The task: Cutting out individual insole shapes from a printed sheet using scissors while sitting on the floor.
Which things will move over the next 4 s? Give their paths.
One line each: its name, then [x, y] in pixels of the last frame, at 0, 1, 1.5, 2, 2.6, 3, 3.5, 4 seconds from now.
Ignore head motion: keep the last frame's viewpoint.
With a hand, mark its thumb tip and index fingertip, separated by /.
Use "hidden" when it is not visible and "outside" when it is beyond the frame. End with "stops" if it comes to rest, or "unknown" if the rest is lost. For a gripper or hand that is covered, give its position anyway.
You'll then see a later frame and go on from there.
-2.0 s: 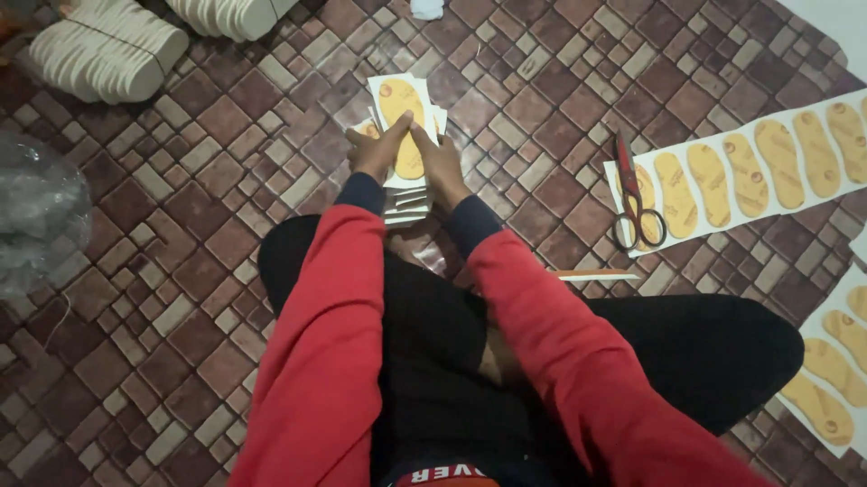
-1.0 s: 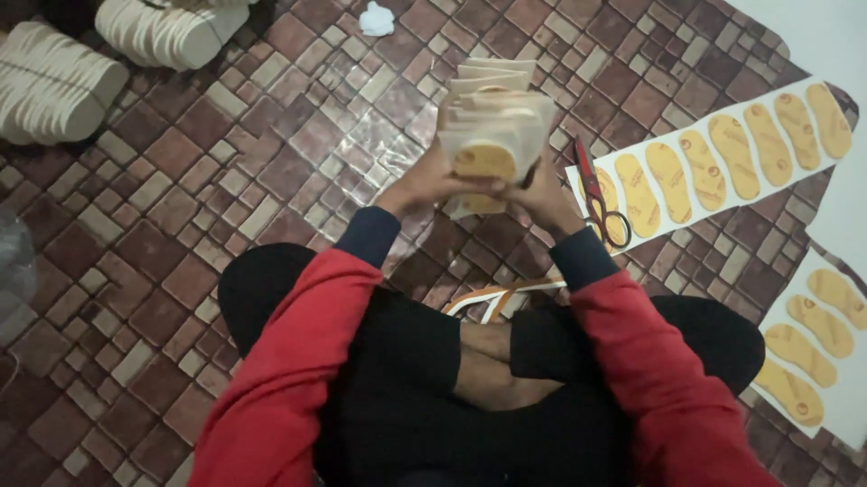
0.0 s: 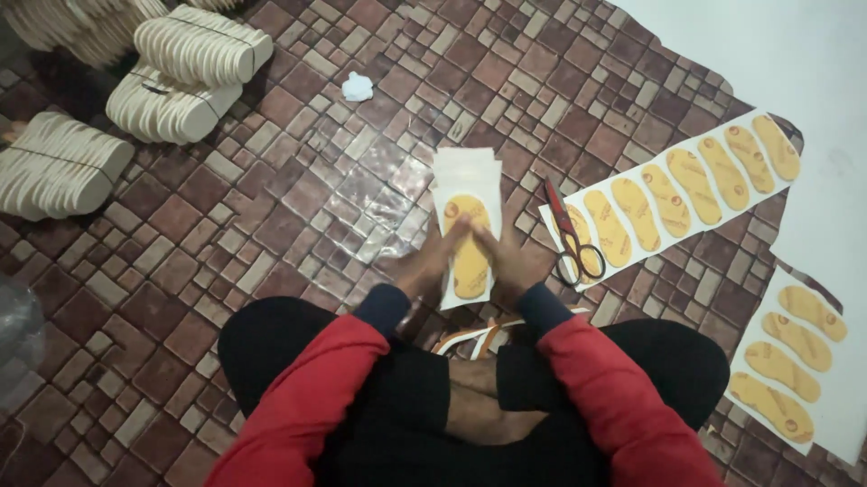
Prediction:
stack of yellow insole cutouts: [469, 230] [351, 208] stops
red scissors: [569, 241] [569, 241] [569, 241] [571, 226] [523, 223] [484, 230] [499, 228] [511, 243]
long strip of printed insoles: [675, 198] [675, 198] [675, 198] [675, 198] [675, 198] [605, 202] [600, 206] [592, 209]
left hand: [499, 206]/[476, 198] [367, 190]/[351, 200] [412, 174]/[390, 144] [513, 252]/[511, 236] [502, 246]/[485, 233] [486, 241]/[469, 228] [489, 246]/[475, 228] [478, 232]/[471, 224]
right hand: [463, 232]/[474, 211] [329, 164]/[361, 195] [425, 188]/[453, 188] [551, 257]/[588, 235] [505, 254]/[542, 224] [497, 267]/[496, 229] [500, 252]/[507, 230] [492, 254]/[500, 260]

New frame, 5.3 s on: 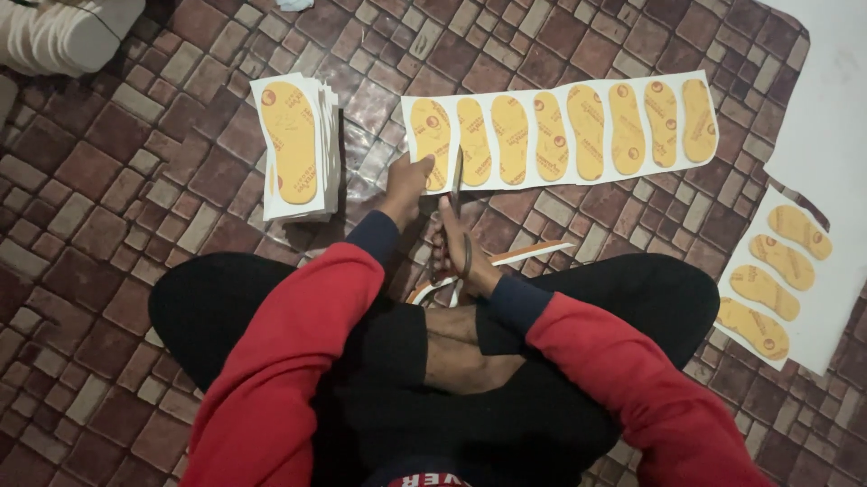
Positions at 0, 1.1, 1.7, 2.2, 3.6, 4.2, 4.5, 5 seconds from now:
red scissors: [455, 210] [462, 206] [470, 196] [476, 180] [486, 176] [458, 231] [450, 224] [457, 216]
long strip of printed insoles: [564, 134] [567, 136] [566, 136] [568, 138] [597, 147] [547, 138] stops
left hand: [433, 154]/[426, 151] [445, 173]/[436, 173] [444, 173]/[436, 171] [446, 172]/[436, 172] [428, 185]/[400, 132] [434, 150]/[424, 147] [435, 156]/[426, 158] [432, 154]/[414, 148]
right hand: [445, 201]/[432, 233] [459, 183]/[448, 223] [465, 172]/[460, 210] [464, 162]/[469, 200] [469, 206]/[497, 189] [448, 213]/[437, 246] [432, 212]/[417, 236] [449, 204]/[446, 236]

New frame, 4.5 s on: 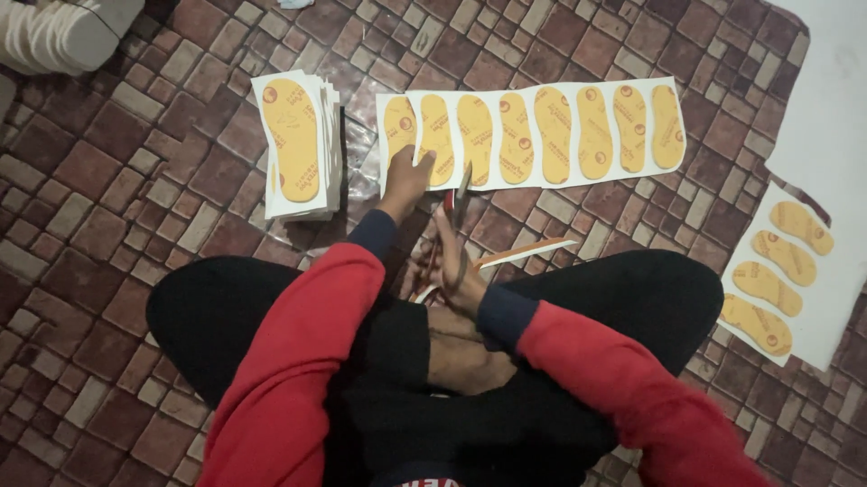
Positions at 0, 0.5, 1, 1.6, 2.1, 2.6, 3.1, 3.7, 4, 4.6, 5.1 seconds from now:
red scissors: [454, 219] [460, 212] [470, 202] [471, 186] [471, 181] [473, 177] [481, 181] [439, 246] [456, 210] [457, 212] [464, 201]
long strip of printed insoles: [549, 134] [550, 138] [550, 140] [551, 142] [554, 149] [572, 150] [572, 150] [529, 139] [532, 138] [530, 140] [536, 143]
single yellow insole cutout: hidden hidden hidden hidden hidden [440, 164] [388, 138] stops
left hand: [436, 153]/[427, 154] [433, 150]/[415, 145] [443, 152]/[423, 147] [451, 162]/[427, 156] [445, 174]/[426, 169] [440, 175]/[434, 176] [461, 183]/[450, 188] [430, 151]/[416, 161] [437, 156]/[422, 159] [435, 158]/[424, 161] [438, 165]/[431, 172]
right hand: [436, 208]/[420, 232] [451, 200]/[448, 233] [452, 191]/[456, 235] [454, 182]/[454, 225] [448, 168]/[451, 218] [453, 165]/[455, 216] [474, 204]/[484, 194] [423, 232]/[421, 261] [430, 207]/[430, 236] [440, 201]/[443, 239] [456, 186]/[449, 223]

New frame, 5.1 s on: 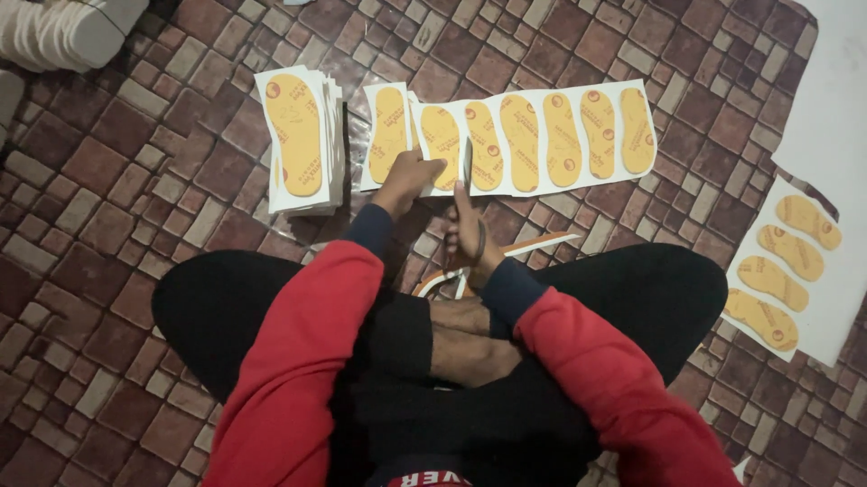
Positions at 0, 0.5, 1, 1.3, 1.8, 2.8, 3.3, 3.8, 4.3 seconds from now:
red scissors: [466, 198] [475, 185] [480, 165] [483, 167] [508, 165] [465, 198] [460, 209] [463, 202] [467, 195]
long strip of printed insoles: [538, 139] [541, 141] [568, 146] [568, 146] [568, 146] [525, 133] [527, 149] [527, 148] [522, 154]
single yellow insole cutout: hidden hidden [445, 158] [447, 167] [398, 124] [391, 121] stops
left hand: [440, 161]/[433, 168] [442, 169]/[435, 173] [437, 167]/[429, 172] [438, 173]/[425, 178] [393, 156]/[379, 94] [453, 151]/[426, 138] [443, 148]/[428, 136] stops
right hand: [458, 182]/[451, 219] [469, 161]/[467, 202] [465, 159]/[478, 204] [451, 157]/[468, 203] [484, 185]/[513, 177] [460, 186]/[432, 217] [463, 199]/[444, 231] [471, 190]/[448, 223] [462, 183]/[460, 224]

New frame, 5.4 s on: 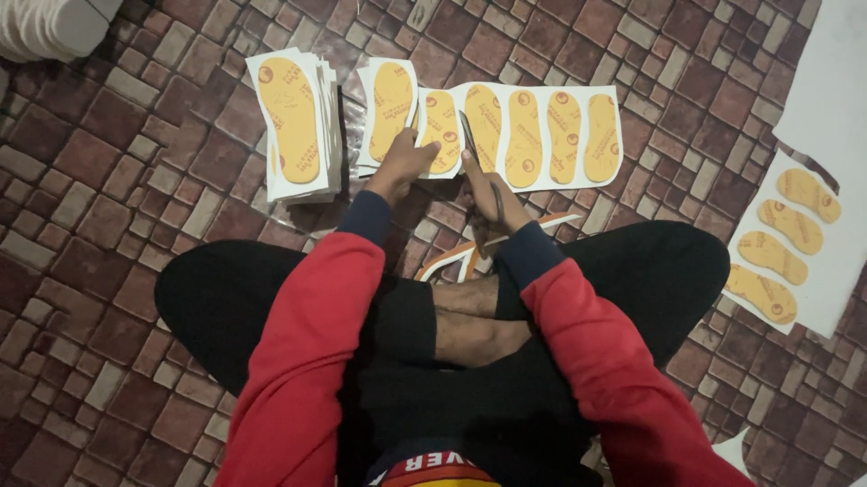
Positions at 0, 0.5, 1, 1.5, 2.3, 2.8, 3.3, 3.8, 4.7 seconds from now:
red scissors: [474, 162] [480, 157] [506, 141] [504, 149] [457, 191] [459, 187] [464, 180] [471, 172] [481, 157]
long strip of printed insoles: [523, 135] [556, 151] [556, 151] [556, 151] [493, 110] [494, 111] [499, 123] [504, 129] [529, 151]
single yellow insole cutout: hidden [451, 148] [424, 122] [393, 108] stops
left hand: [451, 143]/[427, 135] [443, 157]/[429, 146] [429, 139]/[403, 116] [471, 167]/[464, 175] [434, 120]/[423, 118] [436, 123]/[424, 121] [442, 129]/[426, 122] [446, 136]/[432, 135] [449, 144]/[434, 146]
right hand: [462, 153]/[466, 207] [470, 147]/[471, 194] [478, 152]/[495, 173] [482, 177]/[506, 168] [439, 182]/[433, 216] [457, 168]/[441, 212] [463, 157]/[451, 200] [473, 153]/[459, 194] [479, 142]/[475, 182]

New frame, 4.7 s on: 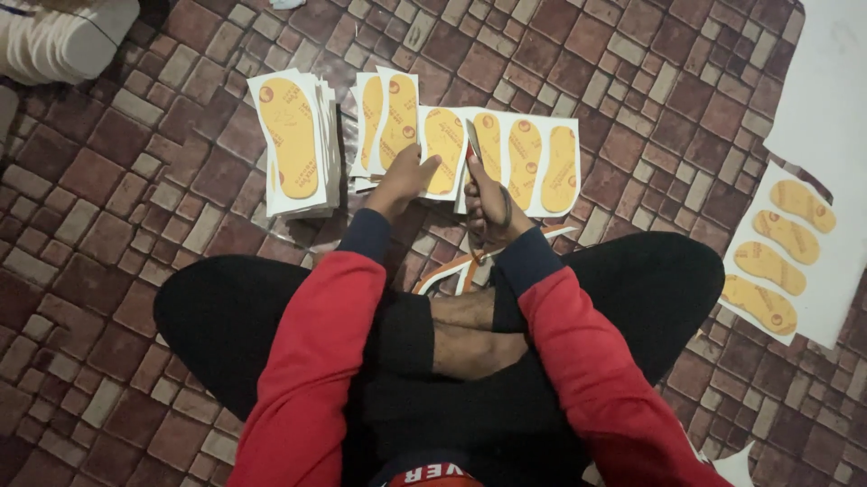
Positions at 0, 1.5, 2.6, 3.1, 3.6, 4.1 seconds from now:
red scissors: [475, 169] [476, 197] [459, 210] [460, 201] [465, 193] [470, 182]
long strip of printed insoles: [522, 162] [475, 128] [481, 137] [483, 141] [485, 148] [488, 152]
single yellow insole cutout: [442, 152] [409, 119] stops
left hand: [444, 157]/[430, 158] [434, 143]/[419, 134] [435, 145]/[421, 134] [434, 145]/[424, 136] [436, 147]/[425, 137] [445, 155]/[428, 146]
right hand: [473, 155]/[470, 193] [463, 184]/[457, 220] [459, 191]/[446, 226] [457, 184]/[450, 221] [462, 177]/[455, 212] [467, 167]/[462, 205]

